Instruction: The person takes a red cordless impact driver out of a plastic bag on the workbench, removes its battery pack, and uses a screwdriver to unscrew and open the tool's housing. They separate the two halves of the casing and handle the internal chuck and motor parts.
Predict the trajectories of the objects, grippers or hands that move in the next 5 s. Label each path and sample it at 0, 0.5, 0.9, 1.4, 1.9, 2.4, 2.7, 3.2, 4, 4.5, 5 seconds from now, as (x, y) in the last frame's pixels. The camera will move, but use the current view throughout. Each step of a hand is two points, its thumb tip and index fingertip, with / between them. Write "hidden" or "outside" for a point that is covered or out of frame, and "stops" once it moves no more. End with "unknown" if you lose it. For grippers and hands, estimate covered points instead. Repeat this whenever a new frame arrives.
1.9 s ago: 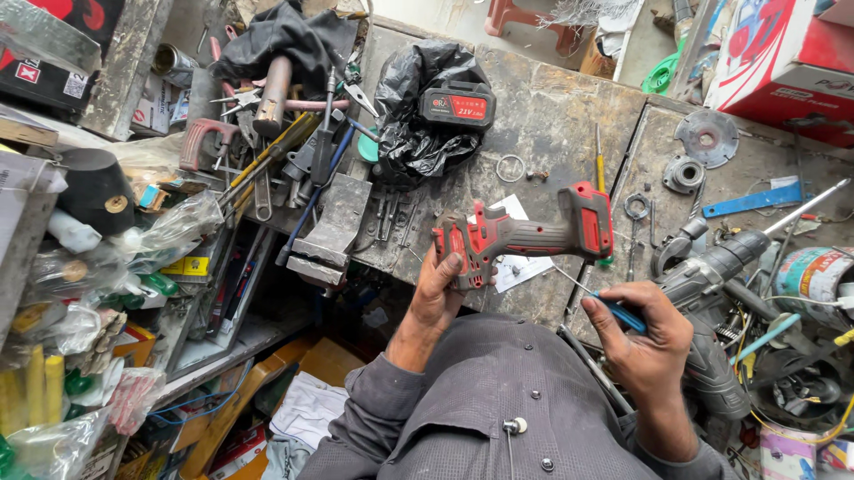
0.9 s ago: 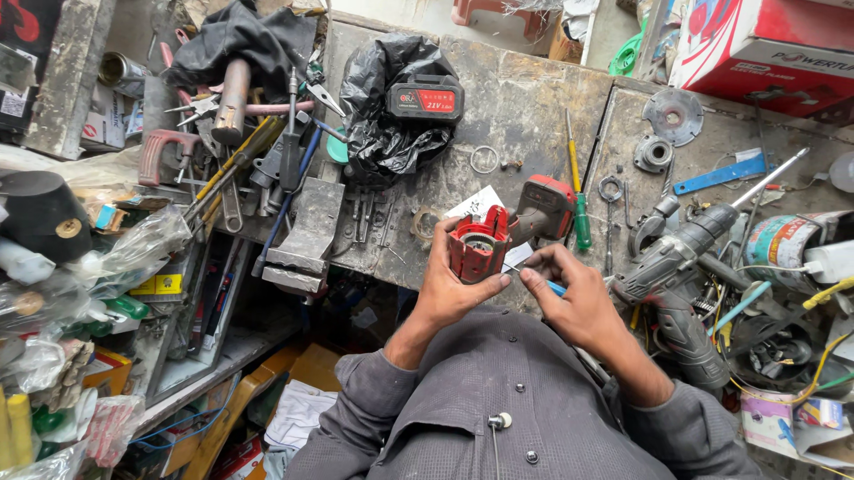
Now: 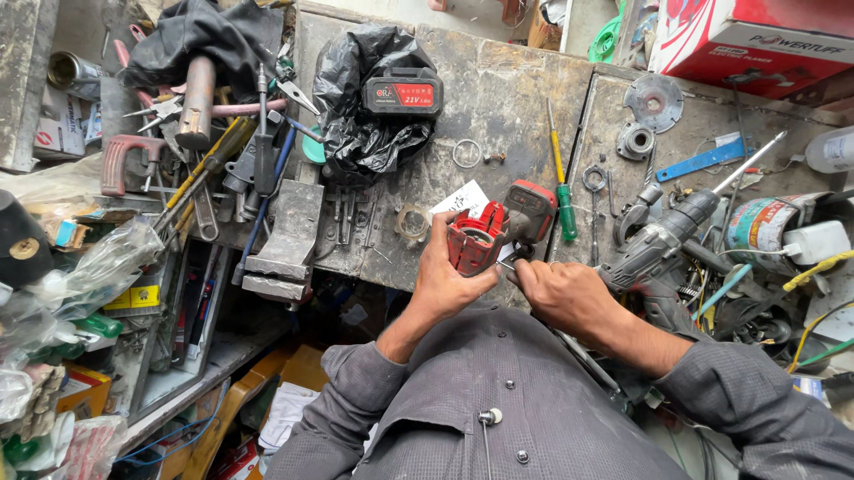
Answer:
small blue-handled screwdriver: (515, 271) (521, 270) (525, 271) (530, 273) (533, 273) (535, 273) (533, 273) (542, 278) (555, 287) stops
left hand: (500, 266)/(464, 216) (496, 262)/(456, 216) (501, 258)/(459, 215) (505, 266)/(460, 216) (503, 260)/(465, 214) (503, 264)/(464, 215) (506, 268)/(466, 215) (509, 270)/(465, 219) (524, 277)/(480, 222) (523, 277)/(479, 223) (518, 273)/(474, 221)
right hand: (529, 281)/(536, 278) (517, 272)/(513, 262) (537, 279)/(513, 250) (529, 261)/(526, 281) (536, 279)/(518, 252) (531, 261)/(523, 272) (524, 275)/(522, 272) (530, 273)/(537, 273) (540, 285)/(541, 278) (543, 279)/(547, 287) (535, 282)/(543, 273)

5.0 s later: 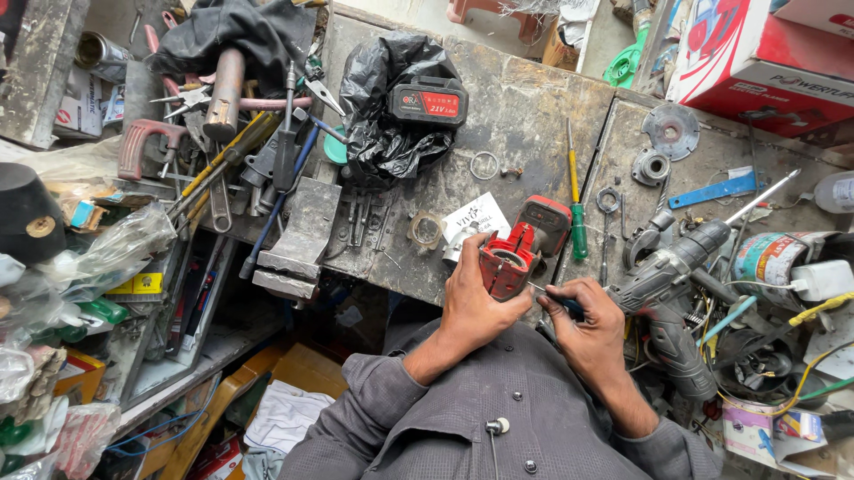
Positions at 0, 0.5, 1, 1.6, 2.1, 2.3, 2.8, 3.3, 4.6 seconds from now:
red and grey cordless impact driver: (524, 248) (510, 242) (495, 236) (501, 249) (502, 255) (502, 258) (499, 259) (509, 255) (526, 267)
small blue-handled screwdriver: (560, 300) (538, 288) (506, 271) (640, 279) (664, 287) (663, 288) (654, 287) (651, 288) (540, 315)
left hand: (529, 288)/(488, 233) (508, 277)/(469, 230) (478, 265)/(452, 225) (433, 273)/(454, 219) (432, 282)/(455, 224) (431, 286)/(455, 225) (425, 280)/(451, 222) (444, 267)/(466, 232) (446, 271)/(477, 233)
right hand: (544, 298)/(552, 290) (528, 291)/(532, 281) (509, 277)/(509, 267) (631, 287)/(674, 276) (663, 289)/(706, 277) (661, 290)/(706, 277) (656, 289)/(698, 272) (651, 287)/(697, 272) (537, 321)/(559, 297)

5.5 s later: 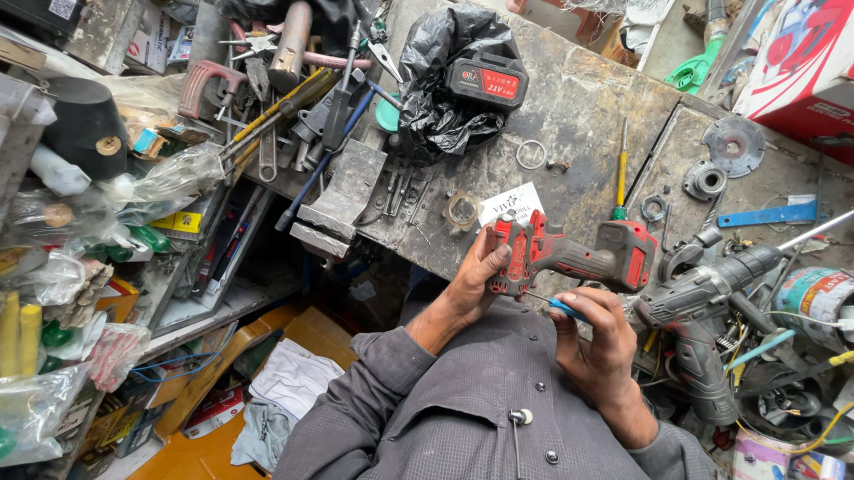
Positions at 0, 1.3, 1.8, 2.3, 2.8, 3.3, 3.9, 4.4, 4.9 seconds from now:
red and grey cordless impact driver: (563, 255) (574, 254) (565, 251) (561, 245) (552, 236) (555, 236) (555, 231) (549, 229) (547, 228)
small blue-handled screwdriver: (559, 305) (592, 325) (577, 319) (564, 308) (551, 273) (563, 290) (563, 276) (558, 279) (569, 281)
left hand: (507, 247)/(519, 223) (568, 300)/(549, 216) (557, 293)/(535, 218) (552, 286)/(527, 216) (536, 267)/(508, 209) (543, 272)/(515, 210) (547, 263)/(518, 206) (538, 257)/(508, 202) (534, 258)/(505, 203)
right hand: (552, 307)/(570, 296) (588, 307)/(584, 331) (571, 303)/(565, 323) (558, 296)/(559, 313) (575, 305)/(559, 274) (567, 282)/(569, 288) (585, 300)/(565, 272) (555, 289)/(570, 277) (555, 286)/(563, 274)

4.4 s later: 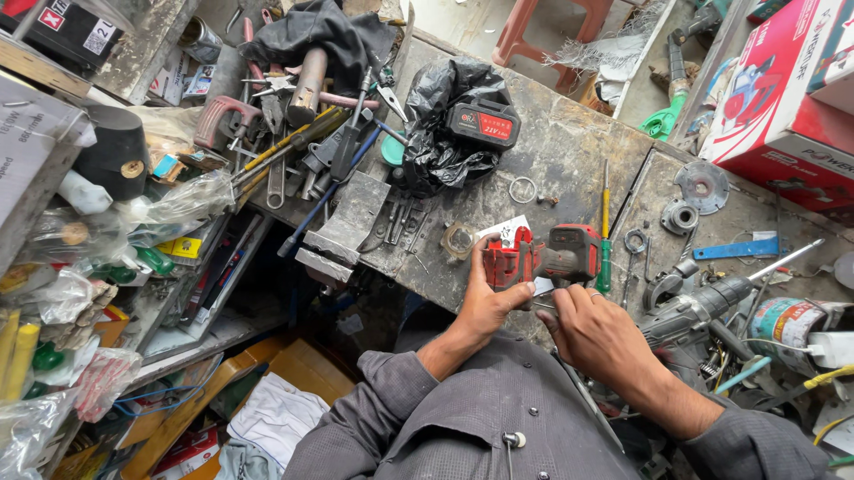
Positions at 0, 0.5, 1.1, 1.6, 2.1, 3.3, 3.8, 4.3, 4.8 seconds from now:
small blue-handled screwdriver: (550, 308) (561, 309) (549, 311) (548, 310) (540, 308) (557, 313) (560, 314) (548, 319) (535, 323)
left hand: (531, 287)/(502, 235) (527, 288)/(499, 235) (526, 289)/(498, 236) (523, 288)/(495, 236) (516, 285)/(490, 236) (525, 288)/(497, 235) (513, 269)/(498, 236) (519, 270)/(502, 237) (534, 282)/(509, 241)
right hand: (548, 317)/(561, 306) (548, 314)/(555, 303) (550, 319)/(552, 310) (545, 319)/(553, 311) (544, 320)/(550, 309) (550, 322)/(561, 310) (558, 326)/(559, 308) (541, 334)/(545, 313) (539, 327)/(555, 339)

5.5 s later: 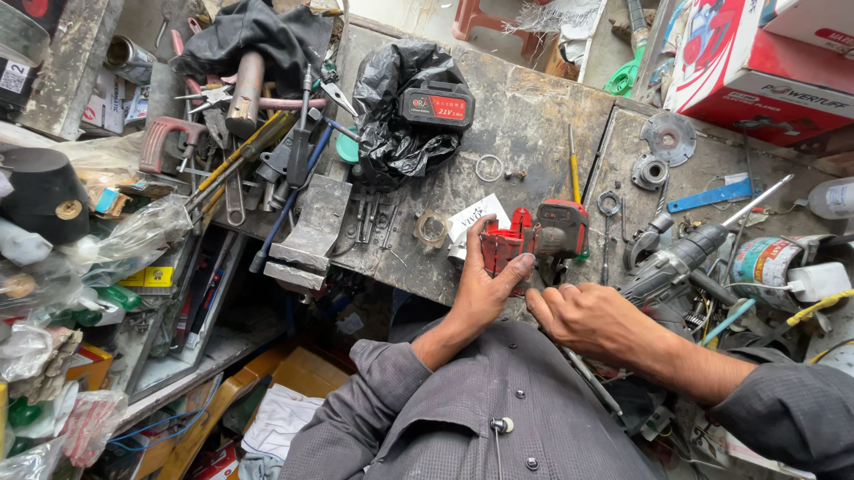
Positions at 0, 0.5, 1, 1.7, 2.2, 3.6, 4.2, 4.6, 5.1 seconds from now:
red and grey cordless impact driver: (534, 240) (525, 237) (522, 237) (519, 239) (518, 234) (515, 223) stops
left hand: (526, 257)/(494, 216) (508, 247)/(481, 215) (493, 249)/(473, 216) (484, 248)/(465, 214) (483, 245)/(467, 213) (489, 229)/(472, 202) (481, 224)/(465, 201) stops
right hand: (552, 315)/(544, 293) (532, 298)/(535, 289) (522, 308)/(521, 300) (502, 306)/(513, 300) (508, 306)/(512, 298) (504, 272)/(496, 261) (492, 274)/(497, 261) (485, 281)/(489, 262) (493, 282)/(508, 265)

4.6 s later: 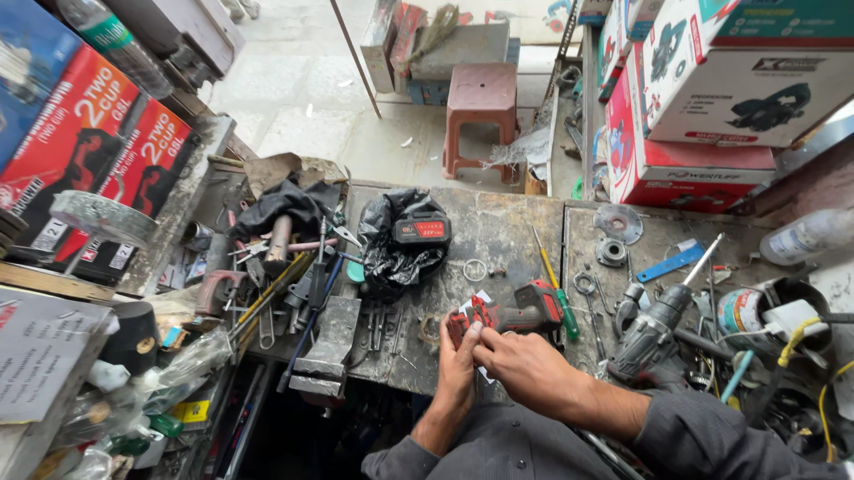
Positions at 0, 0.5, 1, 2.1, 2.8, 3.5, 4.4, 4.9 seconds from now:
small blue-handled screwdriver: hidden hidden hidden hidden (584, 380) (579, 379) (601, 374) (578, 356)
left hand: (475, 325)/(462, 308) (478, 327)/(463, 310) (479, 328)/(466, 311) (490, 306)/(492, 282) (519, 331)/(513, 298) (562, 371)/(550, 329) (490, 321)/(470, 279) (484, 324)/(467, 282)
right hand: (489, 374)/(489, 356) (497, 375)/(507, 357) (493, 378)/(503, 360) (525, 362)/(538, 317) (565, 373)/(575, 348) (561, 377)/(565, 354) (584, 370)/(590, 349) (538, 372)/(566, 330)

